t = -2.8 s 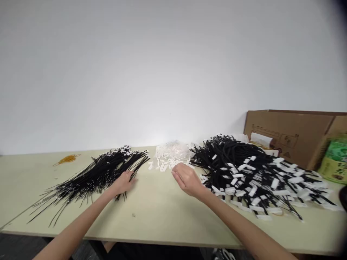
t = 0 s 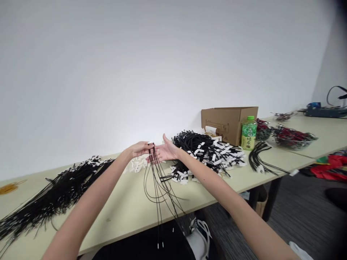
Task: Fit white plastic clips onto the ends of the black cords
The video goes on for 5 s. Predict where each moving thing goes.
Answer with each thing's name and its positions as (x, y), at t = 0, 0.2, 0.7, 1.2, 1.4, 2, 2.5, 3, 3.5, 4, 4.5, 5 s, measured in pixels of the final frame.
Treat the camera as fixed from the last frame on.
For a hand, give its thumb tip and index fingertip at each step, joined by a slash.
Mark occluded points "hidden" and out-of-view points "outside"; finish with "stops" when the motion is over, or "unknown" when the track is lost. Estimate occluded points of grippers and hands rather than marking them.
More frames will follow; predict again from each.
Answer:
bundle of black cords: (158, 184) (156, 188) (152, 194) (144, 201) (149, 201) (154, 206) (153, 205) stops
white plastic clip: hidden hidden hidden hidden hidden hidden (144, 166) (140, 174) (140, 175) (142, 175) (142, 170) (148, 175)
left hand: (154, 147)/(155, 146) (149, 155)/(151, 156) (139, 164)/(139, 162) (131, 170)/(133, 170) (135, 177)/(137, 175) (139, 175)/(142, 182) (138, 175)/(142, 182) (138, 174)/(141, 180) (139, 174)/(142, 177) (139, 175)/(141, 177) (139, 174)/(141, 176) (148, 178)/(152, 179)

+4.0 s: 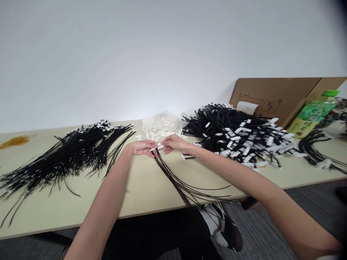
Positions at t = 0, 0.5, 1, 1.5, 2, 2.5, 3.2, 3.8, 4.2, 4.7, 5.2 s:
bundle of black cords: (173, 178) (173, 177) (177, 180) (179, 177) (184, 175) (186, 170) (187, 163) (188, 164) (188, 164) (189, 167) (189, 168)
white plastic clip: (160, 147) (160, 141) (171, 149) (172, 143) (173, 140) (175, 138) (172, 136) (173, 136) (173, 136) (177, 137) (178, 137)
left hand: (158, 146)/(159, 149) (158, 145)/(159, 148) (171, 151)/(174, 153) (173, 147)/(174, 148) (175, 142)/(174, 145) (176, 139)/(176, 144) (175, 138)/(174, 142) (175, 138)/(175, 142) (176, 138)/(175, 142) (178, 140)/(179, 145) (178, 139)/(177, 145)
right hand: (160, 144)/(162, 148) (166, 138)/(164, 133) (170, 145)/(169, 144) (177, 148)/(173, 144) (177, 149)/(173, 150) (196, 121)/(193, 124) (187, 136)/(185, 137) (187, 137)/(185, 137) (186, 137)/(186, 139) (184, 140)/(179, 136) (185, 138)/(181, 139)

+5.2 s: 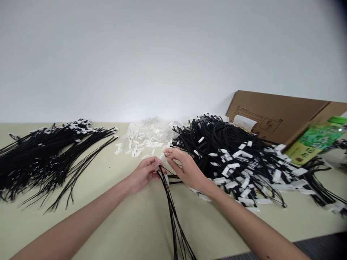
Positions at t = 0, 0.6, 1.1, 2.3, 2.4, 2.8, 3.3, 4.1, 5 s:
bundle of black cords: (171, 204) (171, 206) (169, 201) (169, 192) (169, 191) (170, 196) (171, 202) (171, 202) (167, 192)
white plastic clip: (162, 157) (160, 156) (155, 153) (154, 151) (154, 150) (153, 151) (155, 153) (161, 157) (156, 152)
left hand: (162, 160)/(161, 167) (160, 159)/(159, 165) (157, 156)/(156, 162) (156, 154)/(154, 160) (156, 154)/(155, 160) (156, 153)/(155, 160) (158, 156)/(156, 162) (160, 160)/(159, 165) (157, 155)/(158, 159)
right hand: (171, 160)/(166, 161) (165, 172)/(158, 172) (212, 129)/(210, 124) (171, 156)/(173, 163) (171, 156)/(173, 163) (171, 155)/(172, 160) (170, 156)/(170, 159) (169, 158)/(167, 157) (165, 169)/(158, 165)

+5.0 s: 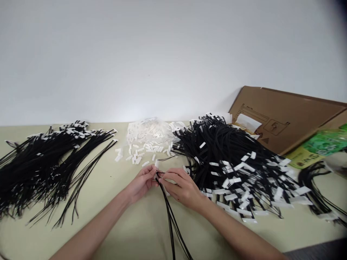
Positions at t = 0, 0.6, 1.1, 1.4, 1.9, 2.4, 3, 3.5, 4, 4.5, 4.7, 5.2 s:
bundle of black cords: (169, 209) (166, 210) (161, 211) (162, 211) (162, 207) (163, 209) (164, 210) stops
right hand: (167, 184)/(159, 182) (168, 184)/(160, 184) (162, 181)/(159, 182) (162, 181)/(158, 181) (225, 146)/(220, 146) (175, 172)/(173, 174) (175, 173)/(174, 175) (174, 174)/(174, 176) (175, 172)/(176, 179) (176, 169)/(177, 176) (177, 171)/(177, 177) (177, 171)/(173, 175)

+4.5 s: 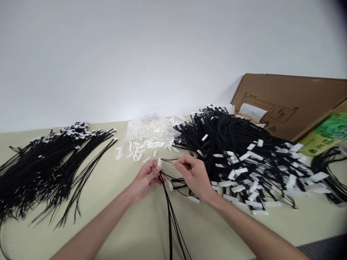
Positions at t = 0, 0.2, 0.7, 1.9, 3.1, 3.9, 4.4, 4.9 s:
white plastic clip: (160, 164) (159, 164) (159, 163) (163, 167) (153, 158) (152, 158) (159, 161) (157, 163)
left hand: (161, 166)/(160, 172) (162, 166)/(160, 172) (162, 166)/(160, 172) (163, 170)/(161, 175) (155, 163)/(155, 167) (157, 163)/(155, 165) (162, 167)/(160, 169) (160, 167)/(159, 170)
right hand: (177, 162)/(178, 170) (177, 164)/(178, 170) (177, 164)/(174, 168) (170, 171)/(170, 177) (167, 178)/(159, 175) (161, 182)/(156, 180) (197, 148)/(189, 151) (188, 159)/(183, 159)

